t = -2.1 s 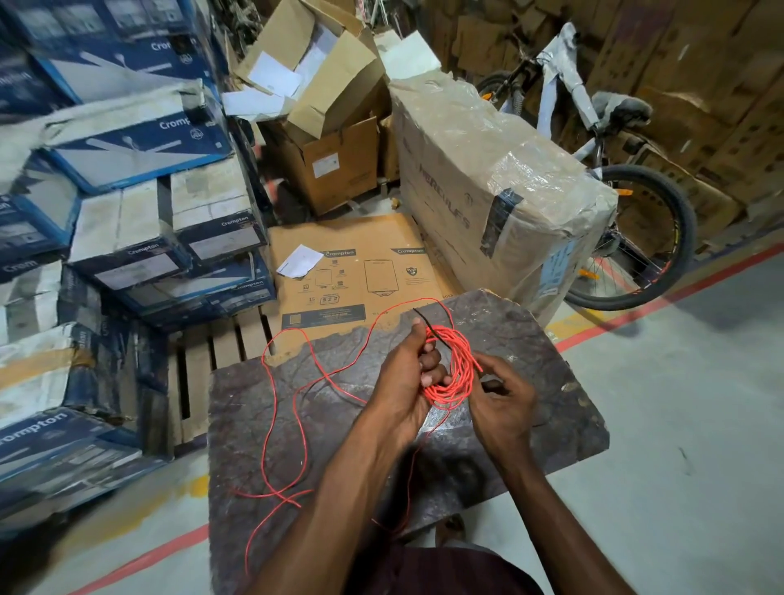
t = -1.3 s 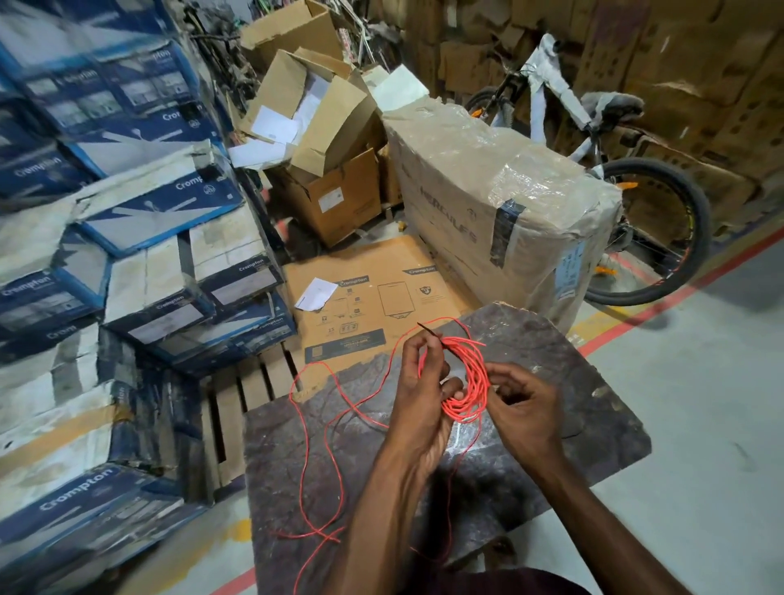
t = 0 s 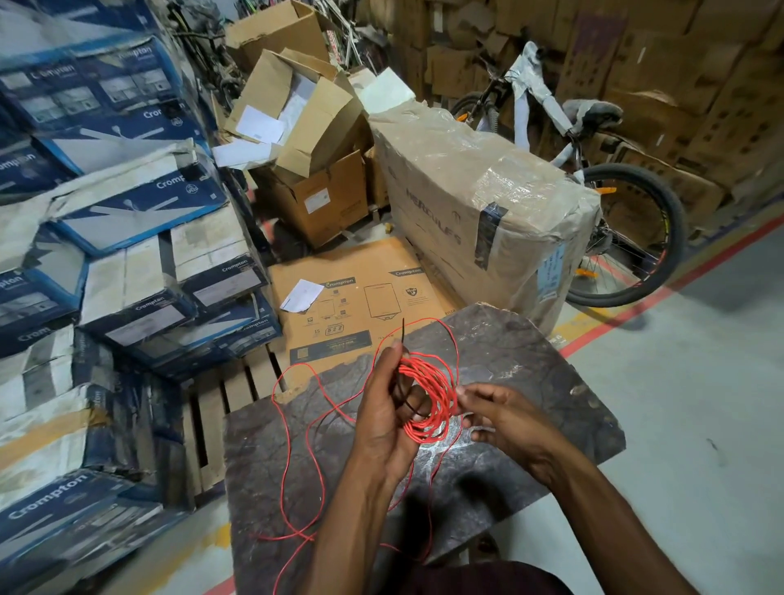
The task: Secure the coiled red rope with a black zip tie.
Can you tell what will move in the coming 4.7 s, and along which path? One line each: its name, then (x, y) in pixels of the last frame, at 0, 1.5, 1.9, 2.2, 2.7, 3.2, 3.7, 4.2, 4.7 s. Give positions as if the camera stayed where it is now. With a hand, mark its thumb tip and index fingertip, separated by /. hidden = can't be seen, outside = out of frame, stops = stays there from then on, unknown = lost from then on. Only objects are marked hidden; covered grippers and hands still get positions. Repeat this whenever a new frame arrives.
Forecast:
red rope coil: (428, 397) (438, 413) (429, 409) (428, 407) (432, 405) (432, 403) stops
black zip tie: (402, 350) (444, 342) (434, 339) (431, 337) (433, 335) (433, 332) (430, 326) stops
left hand: (403, 345)/(392, 387) (435, 353)/(430, 389) (430, 349)/(419, 373) (427, 345)/(414, 376) (431, 344)/(425, 370) stops
right hand: (455, 392)/(446, 401) (454, 333)/(440, 329) (443, 326)/(427, 326) (442, 328)/(428, 327) (439, 331)/(429, 325) (438, 322)/(425, 323) (447, 322)/(434, 316) (442, 321)/(428, 317) (441, 320)/(427, 318)

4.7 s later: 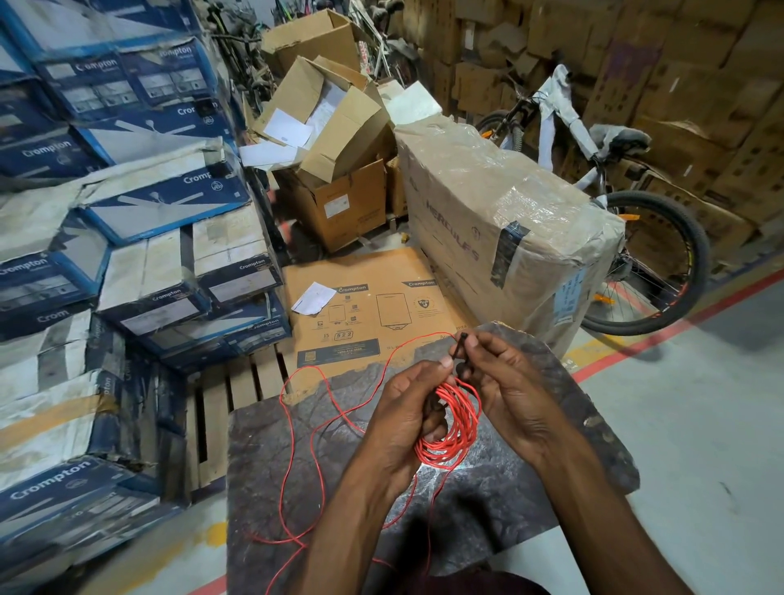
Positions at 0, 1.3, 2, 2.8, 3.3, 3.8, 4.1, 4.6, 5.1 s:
red rope coil: (450, 423) (450, 430) (465, 453) (477, 477) (480, 476) (481, 478) (481, 473) (470, 464) (471, 448)
black zip tie: (458, 348) (466, 360) (479, 368) (495, 369) (500, 367) (502, 363) (501, 358) (483, 356) (483, 347)
left hand: (452, 362)/(451, 388) (455, 362)/(457, 393) (471, 380)/(474, 407) (493, 405)/(466, 432) (485, 401)/(486, 408) (485, 413)/(486, 424) (485, 414)/(479, 423) (474, 409)/(468, 412) (471, 390)/(458, 404)
right hand: (470, 344)/(452, 339) (476, 327)/(478, 338) (490, 333)/(492, 346) (513, 327)/(512, 338) (524, 310)/(522, 318) (533, 294)/(527, 304) (529, 292)/(523, 301) (492, 314)/(478, 313) (500, 293)/(488, 288)

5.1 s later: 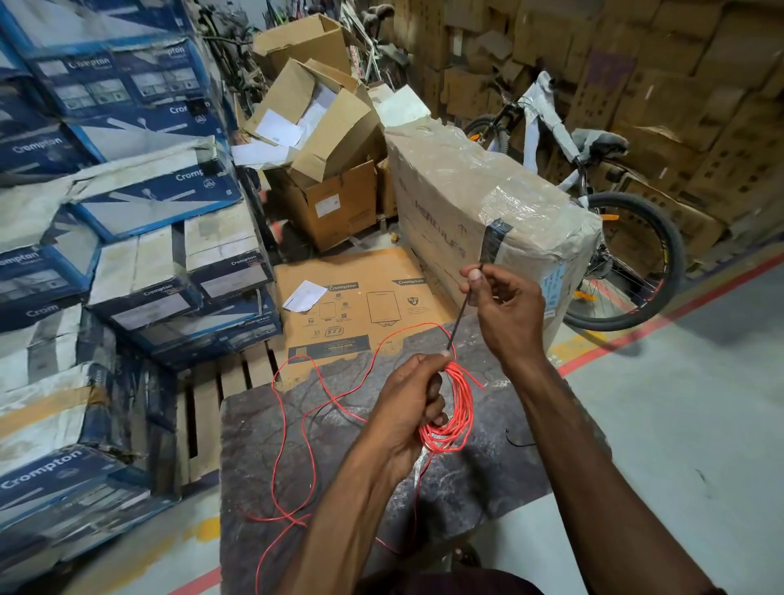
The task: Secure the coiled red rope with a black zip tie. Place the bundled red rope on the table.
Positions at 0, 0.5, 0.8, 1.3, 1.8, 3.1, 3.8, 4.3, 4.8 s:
red rope coil: (448, 409) (439, 377) (438, 355) (456, 345) (487, 334) (491, 350) stops
black zip tie: (459, 319) (434, 329) (433, 308) (451, 304) (478, 302) (480, 321) (480, 314) stops
long red rope: (307, 437) (307, 437) (307, 437) (307, 437) (307, 437) (307, 437) (340, 424) (336, 445) (292, 465)
left hand: (449, 357)/(436, 369) (421, 348)/(421, 347) (420, 329)/(421, 325) (436, 330)/(439, 316) (475, 323)/(471, 312) (482, 344)/(479, 340) (453, 356)/(455, 353) (351, 414)/(355, 419) (255, 492)/(245, 479)
right hand: (475, 271)/(465, 267) (478, 290)/(473, 282) (453, 330)/(448, 310) (466, 325)/(471, 302) (498, 313)/(502, 299) (496, 331)/(493, 326) (486, 331)/(483, 330) (382, 369)/(386, 385) (306, 447)/(303, 437)

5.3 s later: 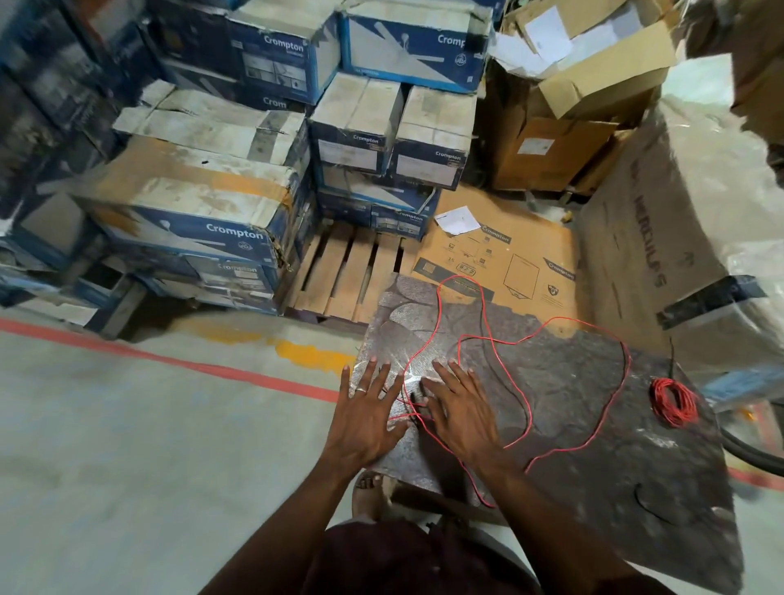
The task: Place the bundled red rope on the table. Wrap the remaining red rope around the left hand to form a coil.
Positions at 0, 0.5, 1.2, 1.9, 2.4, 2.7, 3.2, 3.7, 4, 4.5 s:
long red rope: (490, 386) (490, 386) (475, 387) (509, 366) (640, 319) (662, 277) (747, 260) (682, 154) (648, 120) (724, 71)
left hand: (407, 422)/(398, 375) (390, 433)/(395, 398) (398, 385)/(402, 403) (497, 346)/(531, 351) outside outside (764, 8)/outside outside (664, 8)/outside outside
right hand: (432, 399)/(423, 384) (419, 424)/(424, 423) (444, 397)/(450, 408) (546, 285)/(541, 292) (672, 260)/(634, 279) (654, 304)/(634, 321) outside outside (681, 241)/(648, 258) (703, 341)/(678, 353)

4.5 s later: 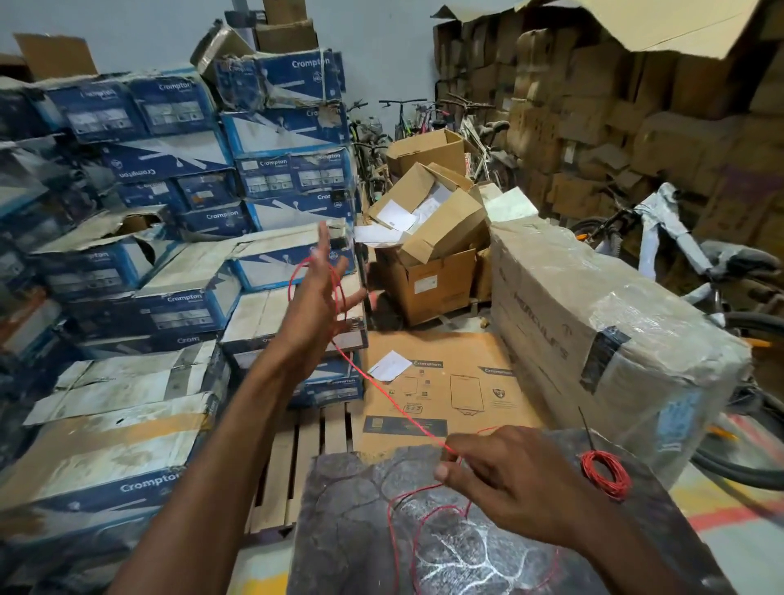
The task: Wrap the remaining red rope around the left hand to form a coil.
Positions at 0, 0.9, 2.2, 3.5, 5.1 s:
long red rope: (331, 313) (338, 334) (301, 342) (355, 392) (312, 341)
left hand: (316, 239)/(324, 215) (329, 271)/(376, 242) (315, 301)/(400, 300) (346, 331)/(341, 361) (277, 303)/(333, 271)
right hand: (443, 463)/(460, 470) (414, 408)/(408, 432) (379, 434)/(368, 473) (422, 383)/(410, 409) (399, 434)/(403, 467)

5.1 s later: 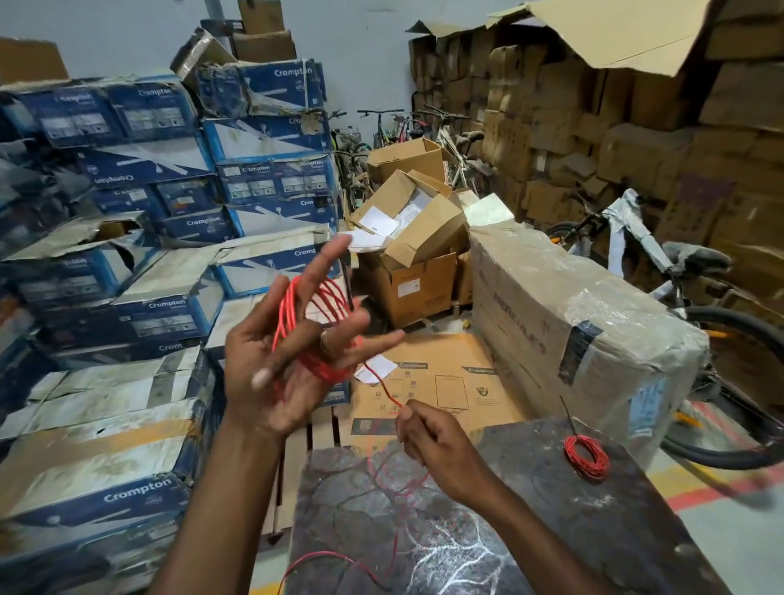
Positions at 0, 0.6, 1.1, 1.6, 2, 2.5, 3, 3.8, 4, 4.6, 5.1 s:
long red rope: (314, 329) (339, 433) (280, 353) (313, 357) (372, 433) (371, 376) (356, 346) (410, 425) (384, 360) (377, 342) (423, 404)
left hand: (289, 287)/(338, 258) (382, 399)/(415, 420) (271, 286)/(334, 252) (320, 309)/(319, 281) (405, 389)/(455, 422) (357, 314)/(360, 344) (350, 307)/(356, 321) (412, 364)/(483, 402) (372, 302)/(435, 283) (415, 319)/(408, 285) (425, 360)/(487, 410)
right hand: (401, 408)/(404, 441) (423, 392)/(418, 388) (397, 377)/(393, 412) (423, 437)/(441, 446) (479, 322)/(466, 322) (425, 380)/(416, 391) (423, 417)/(425, 437) (465, 320)/(451, 341) (457, 339)/(446, 360) (449, 405)/(443, 428) (474, 345)/(465, 345)

